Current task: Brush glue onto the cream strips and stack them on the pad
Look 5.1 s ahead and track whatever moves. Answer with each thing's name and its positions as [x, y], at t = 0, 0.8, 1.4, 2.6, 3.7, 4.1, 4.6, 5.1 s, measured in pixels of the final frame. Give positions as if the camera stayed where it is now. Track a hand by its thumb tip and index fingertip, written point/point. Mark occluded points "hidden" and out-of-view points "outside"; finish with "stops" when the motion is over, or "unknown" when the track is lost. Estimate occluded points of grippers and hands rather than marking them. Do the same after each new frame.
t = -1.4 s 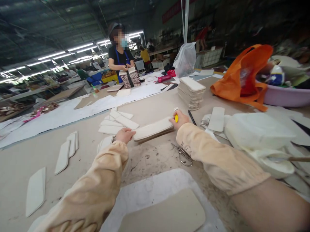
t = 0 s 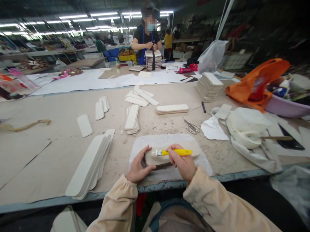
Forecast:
yellow glue brush: [175, 152] [207, 144] [171, 156] [167, 169] [172, 156] [211, 150] [177, 182] [218, 165]
right hand: [170, 149]/[168, 154] [202, 141]/[200, 146] [167, 153]/[168, 158] [161, 167]/[159, 170] [169, 152]/[169, 157] [202, 145]/[201, 150] [175, 177]/[173, 178] [207, 160]/[204, 159]

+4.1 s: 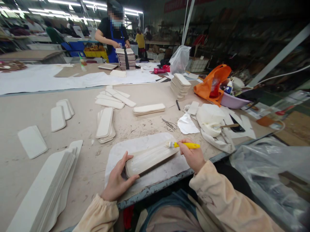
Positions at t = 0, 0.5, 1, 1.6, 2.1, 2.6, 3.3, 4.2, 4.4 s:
yellow glue brush: [186, 146] [159, 186] [193, 159] [176, 172] [192, 167] [207, 162] [200, 171] [178, 140] [177, 141]
cream strip: [38, 193] [38, 193] [38, 193] [38, 193] [43, 178] [43, 179] [165, 195] [156, 155] [156, 155]
left hand: [136, 174]/[127, 152] [135, 174]/[127, 153] [136, 174]/[128, 153] [141, 180]/[132, 155] [42, 191]/[34, 187] [35, 197]/[19, 193] [153, 195]/[151, 201] [133, 162]/[128, 159] [133, 162]/[129, 159]
right hand: [179, 143]/[179, 147] [156, 182]/[155, 183] [184, 156]/[182, 156] [173, 173]/[170, 166] unknown

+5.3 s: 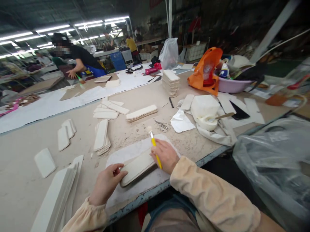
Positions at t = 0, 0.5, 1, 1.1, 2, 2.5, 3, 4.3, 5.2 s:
yellow glue brush: [156, 153] [159, 158] [171, 149] [172, 148] [190, 121] [191, 121] hidden [169, 107] [162, 103]
beige backing board: [140, 167] [140, 167] [145, 164] [144, 164] [187, 156] [189, 154] [186, 152] [146, 117] [142, 112]
cream strip: [139, 165] [140, 164] [144, 161] [144, 161] [181, 157] [184, 155] [183, 152] [146, 117] [141, 111]
left hand: [126, 171]/[123, 168] [126, 170]/[124, 167] [125, 170]/[124, 167] [125, 172]/[124, 167] [176, 160]/[171, 162] [180, 158]/[175, 162] [189, 172]/[187, 166] [130, 119]/[127, 118] [121, 124]/[121, 123]
right hand: [152, 155]/[152, 154] [152, 165]/[155, 158] [165, 150]/[167, 147] [164, 149]/[168, 146] [179, 123]/[186, 120] [182, 121]/[187, 120] unknown

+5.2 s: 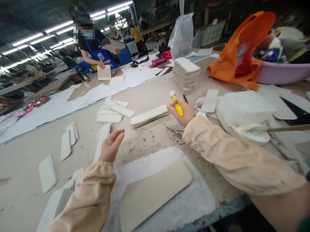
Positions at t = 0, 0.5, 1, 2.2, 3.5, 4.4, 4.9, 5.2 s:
yellow glue brush: [177, 107] [253, 196] outside hidden [206, 174] [209, 181] [144, 214] [163, 213]
left hand: [123, 136]/[123, 132] outside/[126, 199] [131, 221]/[125, 196] [133, 228]/[117, 197] [133, 224]/[116, 195] [133, 224]/[116, 196] [134, 230]/[115, 197] [134, 229]/[117, 196]
right hand: [169, 110]/[173, 107] [237, 185]/[226, 178] outside unknown

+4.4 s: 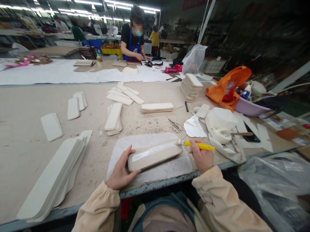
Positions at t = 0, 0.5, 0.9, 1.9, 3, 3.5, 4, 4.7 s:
yellow glue brush: [196, 145] [153, 156] [165, 157] [182, 152] hidden hidden [217, 154] [208, 162]
cream strip: [47, 177] [47, 177] [47, 177] [47, 177] [47, 177] [58, 159] [48, 166] [177, 182]
left hand: [137, 168]/[131, 146] [139, 171]/[131, 146] [139, 170]/[132, 146] [138, 168]/[134, 147] [142, 174]/[136, 149] [49, 173]/[46, 170] [33, 175]/[27, 171] [164, 193]/[163, 188]
right hand: [191, 141]/[190, 145] [151, 151]/[150, 157] [162, 153]/[163, 161] [179, 149]/[177, 154] unknown

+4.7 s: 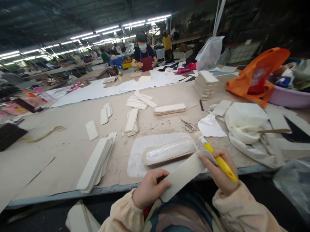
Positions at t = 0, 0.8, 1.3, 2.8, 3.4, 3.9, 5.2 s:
yellow glue brush: [219, 160] [193, 140] [191, 142] [199, 140] [228, 122] [241, 121] [233, 126]
beige backing board: [169, 151] [169, 151] [169, 151] [169, 149] [207, 144] [229, 152] [230, 161]
cream strip: [183, 175] [167, 151] [167, 150] [168, 149] [204, 144] [225, 152] [226, 161]
left hand: [172, 184]/[172, 181] [148, 154]/[145, 149] [149, 155]/[146, 151] [149, 152]/[148, 148] [185, 152]/[182, 142] [206, 154]/[201, 155] [212, 184]/[210, 176]
right hand: [201, 156]/[212, 157] [184, 142]/[189, 140] [184, 142]/[187, 139] [189, 140]/[195, 137] [215, 125]/[221, 122] [229, 124]/[233, 122] [220, 127]/[225, 125]

